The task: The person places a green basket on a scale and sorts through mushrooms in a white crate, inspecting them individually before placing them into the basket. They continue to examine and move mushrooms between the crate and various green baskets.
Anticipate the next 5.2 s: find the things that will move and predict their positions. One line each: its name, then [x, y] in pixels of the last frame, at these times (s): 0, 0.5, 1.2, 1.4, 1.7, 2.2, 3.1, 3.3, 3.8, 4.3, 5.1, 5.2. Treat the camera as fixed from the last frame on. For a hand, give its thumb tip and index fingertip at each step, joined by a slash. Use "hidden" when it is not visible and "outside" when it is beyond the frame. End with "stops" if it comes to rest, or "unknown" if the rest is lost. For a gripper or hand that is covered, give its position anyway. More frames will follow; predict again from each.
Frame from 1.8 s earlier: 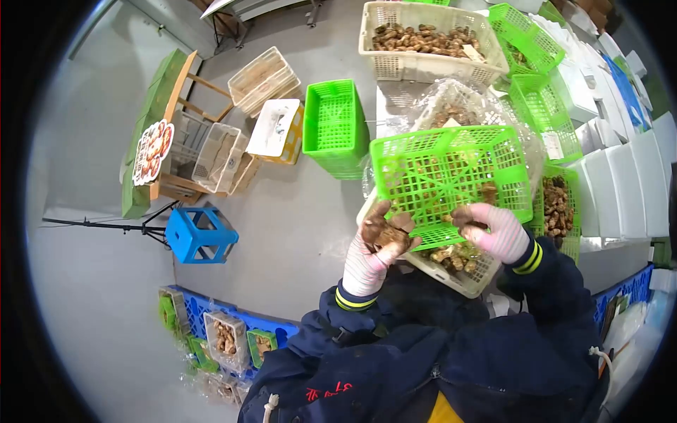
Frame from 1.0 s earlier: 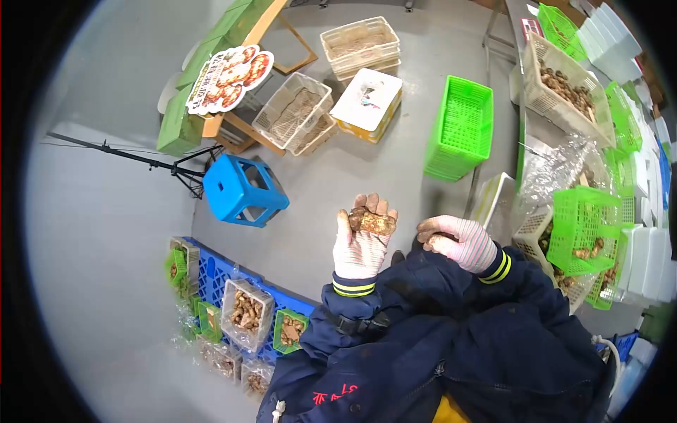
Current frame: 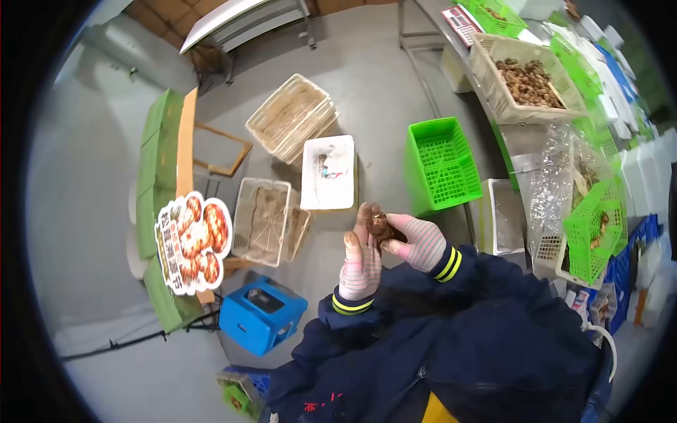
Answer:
dark-capped matsutake mushroom: [381, 226] [445, 208] [483, 189] [493, 172] [485, 142] [595, 226] hidden hidden hidden hidden [607, 221] [607, 221]
small matsutake mushroom: [396, 236] [446, 231] hidden hidden hidden hidden hidden hidden hidden hidden hidden hidden
left hand: [345, 234]/[367, 207] [419, 207]/[431, 198] [486, 194]/[488, 175] [474, 162]/[477, 155] [454, 117]/[459, 119] [450, 101]/[455, 108] [423, 14]/[427, 20] [437, 18]/[440, 26] [477, 23]/[478, 33] [503, 48]/[505, 55] [480, 86]/[485, 89] [485, 84]/[489, 86]
right hand: [386, 241]/[382, 221] [459, 209]/[439, 203] [486, 191]/[485, 175] [490, 166]/[494, 157] [480, 128]/[493, 124] [604, 209]/[603, 207] [531, 76]/[531, 84] [539, 79]/[538, 87] [500, 71]/[499, 71] [522, 63]/[528, 69] [627, 228]/[625, 237] [622, 233]/[621, 241]

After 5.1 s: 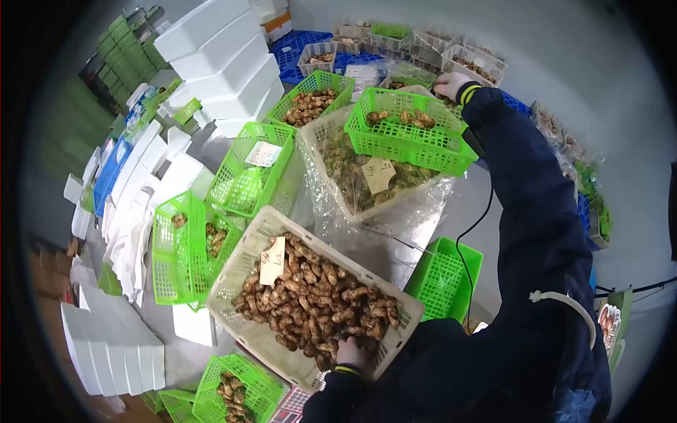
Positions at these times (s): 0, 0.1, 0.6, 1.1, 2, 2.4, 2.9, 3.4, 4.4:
dark-capped matsutake mushroom: [420, 119] [420, 119] [394, 118] [362, 241] [331, 326] [326, 338] [322, 339] hidden hidden
brown matsutake mushroom: hidden hidden hidden hidden [294, 378] [292, 369] [291, 366] [311, 365] [305, 357]
left hand: [365, 348]/[354, 341] [367, 346]/[355, 341] [365, 347]/[350, 344] [362, 343]/[348, 340] [267, 375]/[283, 372] [265, 377]/[278, 354] [261, 381]/[278, 355] [298, 368]/[311, 355] [310, 361]/[303, 350]
right hand: [435, 89]/[435, 88] [425, 92]/[423, 88] [408, 101]/[403, 93] [373, 223]/[361, 212] [336, 325]/[329, 313] [331, 345]/[321, 339] [326, 348]/[316, 337] [377, 186]/[371, 171] [340, 322]/[334, 313]

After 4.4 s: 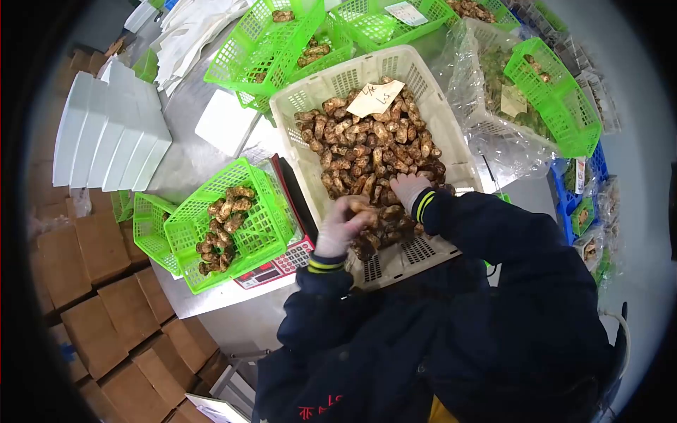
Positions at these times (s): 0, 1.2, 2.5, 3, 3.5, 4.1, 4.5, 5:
brown matsutake mushroom: [363, 209] [261, 260] hidden hidden hidden hidden hidden hidden
brown matsutake mushroom: hidden hidden [359, 166] [208, 250] hidden hidden hidden hidden
long matsutake mushroom: hidden hidden hidden hidden hidden hidden [361, 141] [286, 191]
left hand: [367, 217]/[364, 201] [276, 268]/[268, 253] [361, 174]/[362, 176] [226, 245]/[211, 236] [404, 193]/[388, 188] [348, 165]/[338, 155] [380, 163]/[366, 149] [289, 194]/[277, 179]
right hand: [403, 197]/[401, 185] [355, 166]/[354, 160] [401, 176]/[401, 161] [373, 167]/[372, 146] [418, 152]/[419, 127] [376, 171]/[388, 165] [415, 155]/[417, 148] [368, 158]/[371, 153]

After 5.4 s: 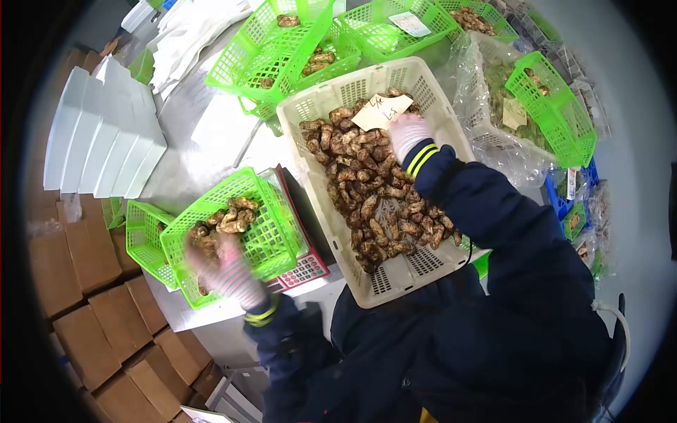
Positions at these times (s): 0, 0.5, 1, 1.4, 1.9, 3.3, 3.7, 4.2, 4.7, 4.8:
pale-stemmed matsutake mushroom: hidden [409, 134] [424, 144] [358, 142] [259, 244] hidden hidden hidden hidden hidden
left hand: [236, 225]/[207, 219] [366, 161]/[361, 161] [394, 173]/[377, 163] [310, 206]/[301, 194] [319, 192]/[302, 176] [402, 193]/[395, 191] [211, 256]/[184, 256] [393, 171]/[390, 167] [393, 163]/[396, 162] [387, 166]/[390, 162]
right hand: [388, 142]/[389, 136] [416, 145]/[418, 132] [428, 138]/[424, 130] [345, 149]/[340, 143] [399, 177]/[399, 166] [419, 163]/[418, 157] [285, 202]/[280, 178] [433, 166]/[428, 151] [424, 166]/[414, 146] [404, 161]/[396, 149]

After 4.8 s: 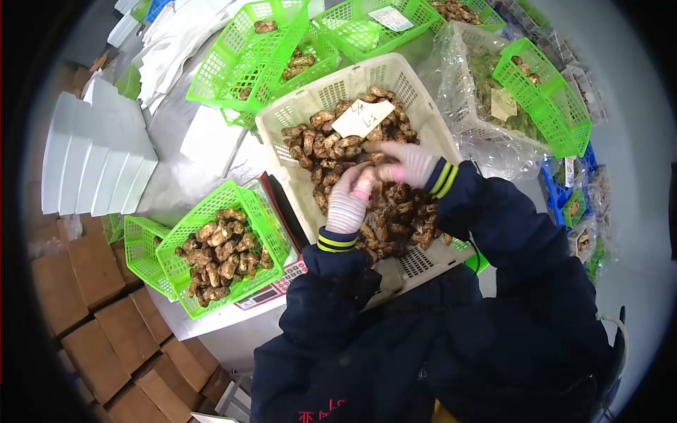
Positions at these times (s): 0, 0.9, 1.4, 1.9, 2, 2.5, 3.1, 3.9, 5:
stubby matsutake mushroom: hidden hidden hidden hidden [343, 239] [297, 237] [292, 251] [292, 282] [297, 277]
brown matsutake mushroom: hidden hidden hidden hidden hidden hidden [240, 230] [212, 252] hidden
large matsutake mushroom: hidden hidden hidden hidden hidden hidden hidden [322, 195] [321, 229]
left hand: [365, 171]/[370, 165] [326, 202]/[335, 198] [206, 256]/[187, 250] [358, 226]/[359, 217] [344, 229]/[347, 221] [310, 248]/[304, 228] [303, 263]/[310, 248] [309, 281]/[312, 272] [312, 272]/[313, 245]
right hand: [382, 164]/[375, 152] [378, 168]/[381, 157] [372, 196]/[364, 185] [395, 179]/[380, 169] [408, 160]/[395, 152] [401, 186]/[396, 183] [300, 208]/[292, 185] [323, 193]/[322, 187] [336, 237]/[317, 217]

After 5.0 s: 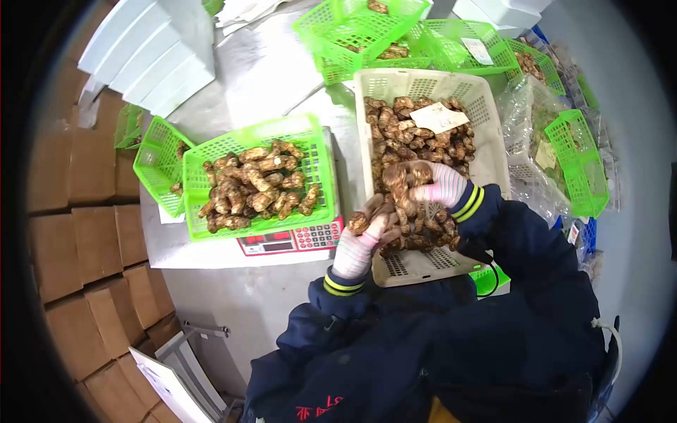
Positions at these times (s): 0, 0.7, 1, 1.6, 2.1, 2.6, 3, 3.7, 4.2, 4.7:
stubby matsutake mushroom: [361, 222] [281, 258] [311, 241] [341, 229] [330, 237] [328, 224] [368, 217] [368, 212] [358, 231] [339, 238]
large matsutake mushroom: [398, 186] [298, 228] [336, 197] [364, 188] [358, 190] [365, 215] [398, 210] [403, 205] [252, 176] hidden
left hand: [385, 219]/[384, 199] [296, 263]/[306, 233] [326, 239]/[346, 223] [356, 226]/[373, 224] [346, 232]/[357, 227] [333, 209]/[353, 190] [383, 206]/[394, 185] [387, 206]/[392, 187] [377, 235]/[382, 220] [355, 244]/[361, 232]
right hand: [411, 197]/[396, 175] [306, 223]/[292, 193] [339, 219]/[322, 173] [371, 211]/[358, 162] [362, 214]/[346, 166] [400, 214]/[388, 179] [410, 233]/[412, 203] [414, 225]/[414, 200] [413, 159]/[412, 145] [416, 202]/[413, 186]

